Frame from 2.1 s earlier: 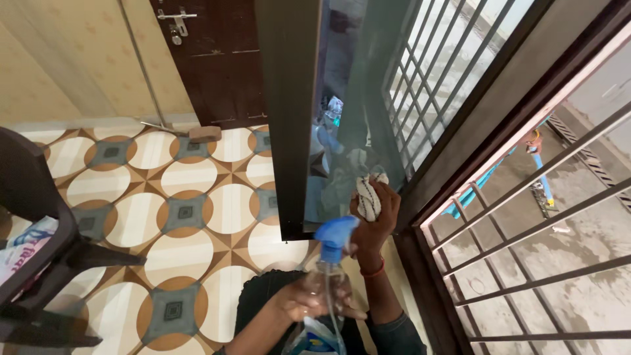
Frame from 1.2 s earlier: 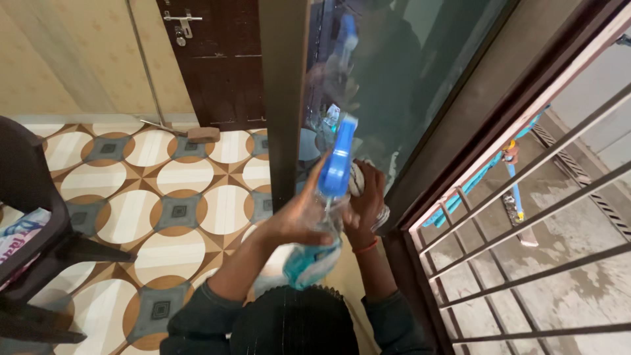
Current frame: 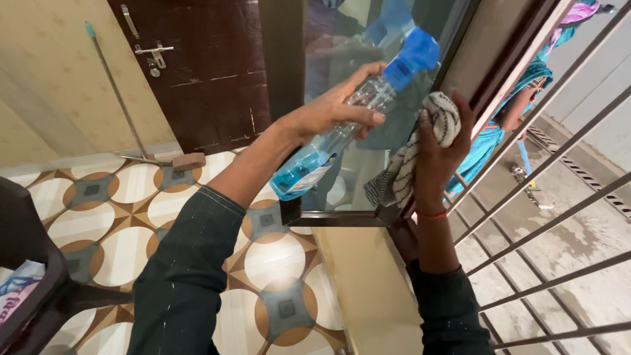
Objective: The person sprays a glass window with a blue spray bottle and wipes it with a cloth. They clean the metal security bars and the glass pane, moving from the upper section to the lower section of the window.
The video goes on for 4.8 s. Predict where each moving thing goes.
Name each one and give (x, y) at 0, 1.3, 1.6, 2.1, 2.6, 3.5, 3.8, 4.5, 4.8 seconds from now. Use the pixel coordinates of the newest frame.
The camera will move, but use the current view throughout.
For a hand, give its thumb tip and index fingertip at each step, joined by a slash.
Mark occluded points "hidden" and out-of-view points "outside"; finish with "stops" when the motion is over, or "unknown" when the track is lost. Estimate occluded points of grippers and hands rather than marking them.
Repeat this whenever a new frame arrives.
clear spray bottle with blue nozzle: (350, 120) (315, 160) (303, 172) (303, 178) (307, 184) (306, 189) stops
white cloth with dark stripes: (422, 143) (433, 92) (434, 90) (428, 85) (429, 89) (433, 84) (384, 80) (422, 83) (354, 92)
left hand: (380, 121)/(389, 68) (335, 162)/(308, 102) (322, 175)/(292, 121) (323, 182)/(296, 127) (325, 188)/(302, 137) (327, 197)/(304, 144) (326, 200)/(303, 146) stops
right hand: (424, 117)/(451, 96) (403, 84)/(443, 61) (419, 74)/(445, 51) (409, 73)/(436, 54) (413, 75)/(431, 61) (424, 66)/(443, 51) (373, 73)/(388, 49) (410, 61)/(427, 48) (346, 99)/(351, 67)

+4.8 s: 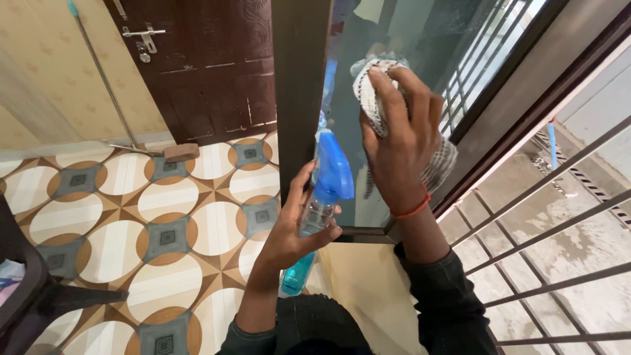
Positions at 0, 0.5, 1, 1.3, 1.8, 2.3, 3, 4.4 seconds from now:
clear spray bottle with blue nozzle: (315, 217) (316, 221) (314, 224) (313, 224) (313, 225) (309, 227) (314, 226) (304, 224)
white cloth with dark stripes: (380, 106) (465, 96) (383, 105) (454, 88) (381, 97) (470, 82) (374, 110) (421, 76)
left hand: (340, 232)/(314, 165) (342, 236)/(318, 169) (338, 238)/(313, 171) (338, 239)/(313, 173) (338, 240)/(312, 172) (335, 240)/(307, 173) (339, 241)/(310, 172) (330, 235)/(301, 172)
right hand: (368, 112)/(379, 77) (452, 78)/(476, 64) (369, 109)/(380, 77) (440, 70)/(464, 48) (370, 103)/(384, 74) (457, 76)/(480, 47) (363, 120)/(374, 84) (404, 74)/(421, 45)

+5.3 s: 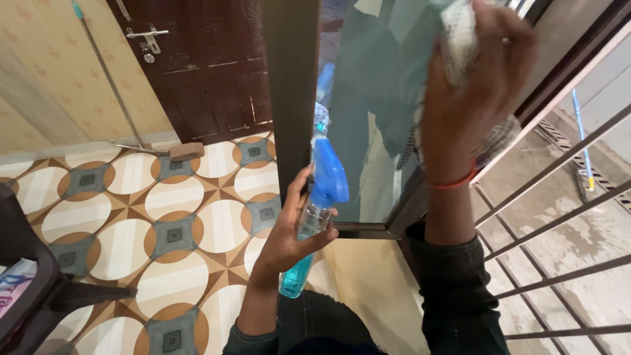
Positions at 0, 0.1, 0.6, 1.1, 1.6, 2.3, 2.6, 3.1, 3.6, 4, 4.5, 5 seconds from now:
clear spray bottle with blue nozzle: (311, 222) (308, 219) (303, 223) (304, 222) (303, 224) (301, 225) (302, 225) (306, 228) (305, 228) (300, 230) (307, 232) (336, 238)
white cloth with dark stripes: (456, 57) (405, 59) (459, 61) (367, 61) (460, 66) (345, 128) (368, 109) (460, 94) (449, 105) (458, 107) (423, 159) (522, 117)
left hand: (338, 234)/(311, 168) (334, 232)/(307, 167) (330, 235)/(303, 171) (329, 235)/(302, 172) (329, 237)/(302, 173) (328, 236)/(302, 171) (328, 237)/(303, 172) (331, 241)/(309, 173) (329, 242)/(308, 177) (324, 242)/(305, 176) (331, 244)/(313, 180) (362, 248)/(330, 185)
right hand: (440, 47)/(471, 11) (391, 61)/(412, 24) (441, 37)/(472, 15) (358, 67)/(367, 25) (439, 52)/(464, 23) (334, 137)/(333, 98) (356, 119)/(367, 84) (452, 76)/(474, 59) (438, 87)/(463, 71) (448, 86)/(474, 69) (416, 138)/(439, 126) (506, 102)/(538, 80)

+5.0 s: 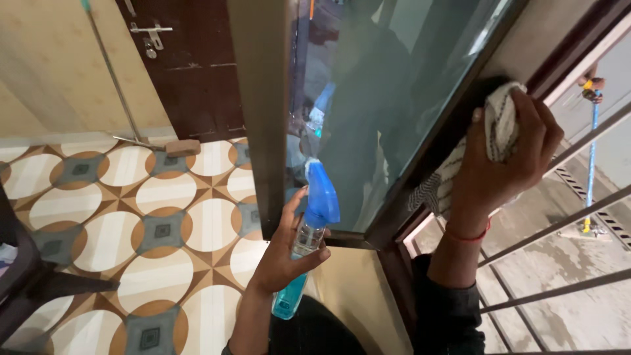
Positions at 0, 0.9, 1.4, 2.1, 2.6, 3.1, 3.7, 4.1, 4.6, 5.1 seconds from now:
clear spray bottle with blue nozzle: (305, 243) (360, 263) (368, 277) (385, 227) (400, 222) (408, 222) (426, 188) (421, 182) (393, 240) (406, 227)
white cloth with dark stripes: (491, 136) (514, 127) (451, 167) (479, 158) (462, 183) (459, 191) (443, 198) (438, 201) (442, 198) (444, 192)
left hand: (329, 254)/(305, 189) (389, 273)/(363, 205) (392, 292)/(366, 214) (403, 251)/(389, 174) (422, 243)/(407, 161) (432, 234)/(419, 162) (462, 197)/(458, 124) (457, 187)/(434, 110) (409, 243)/(411, 185) (439, 246)/(421, 167)
right hand: (478, 120)/(507, 101) (502, 100)/(540, 84) (423, 180)/(480, 143) (475, 154)/(526, 121) (445, 182)/(479, 158) (442, 185)/(474, 160) (439, 190)/(466, 166) (434, 194)/(457, 169) stops

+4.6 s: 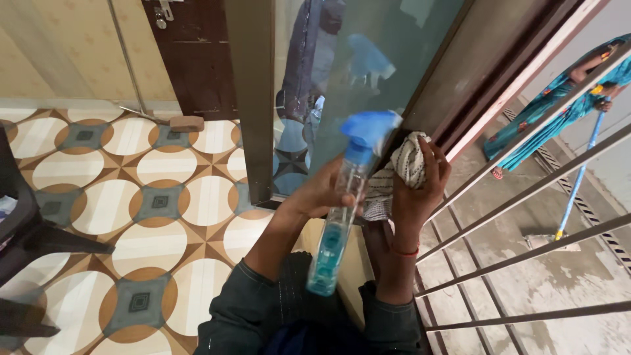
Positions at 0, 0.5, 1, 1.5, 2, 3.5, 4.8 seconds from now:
clear spray bottle with blue nozzle: (345, 202) (359, 191) (370, 171) (335, 164) (310, 166) (316, 196) (325, 203)
left hand: (354, 202)/(371, 153) (384, 208)/(381, 136) (399, 179)/(398, 125) (366, 166)/(349, 115) (336, 164)/(314, 123) (346, 199)/(327, 148) (353, 213)/(331, 155)
right hand: (397, 165)/(420, 141) (396, 168)/(419, 143) (399, 172)/(417, 144) (396, 171)/(418, 147) (395, 172)/(417, 149) (408, 175)/(413, 152) (396, 154)/(409, 139)

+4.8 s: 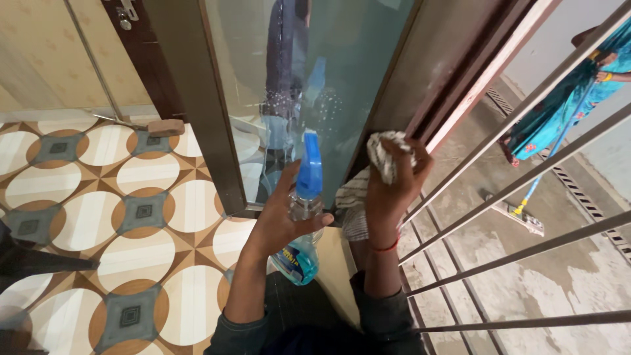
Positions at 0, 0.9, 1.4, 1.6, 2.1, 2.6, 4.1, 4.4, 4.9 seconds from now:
clear spray bottle with blue nozzle: (303, 212) (304, 214) (300, 215) (299, 215) (299, 218) (298, 218) (297, 217) (295, 217) (283, 217)
white cloth with dark stripes: (377, 170) (392, 141) (378, 162) (371, 172) (370, 184) (411, 131) (409, 108) (382, 147) (377, 168)
left hand: (332, 222)/(307, 160) (333, 224)/(306, 163) (329, 226)/(304, 166) (328, 226)/(304, 167) (331, 225)/(303, 166) (329, 229)/(302, 168) (324, 228)/(302, 168) (323, 228)/(302, 168) (313, 229)/(291, 170)
right hand: (374, 156)/(386, 141) (388, 125)/(405, 109) (373, 152)/(386, 136) (367, 161)/(378, 145) (365, 173)/(375, 158) (405, 118)/(423, 101) (401, 98)/(411, 80) (377, 133)/(389, 120) (372, 151)/(384, 138)

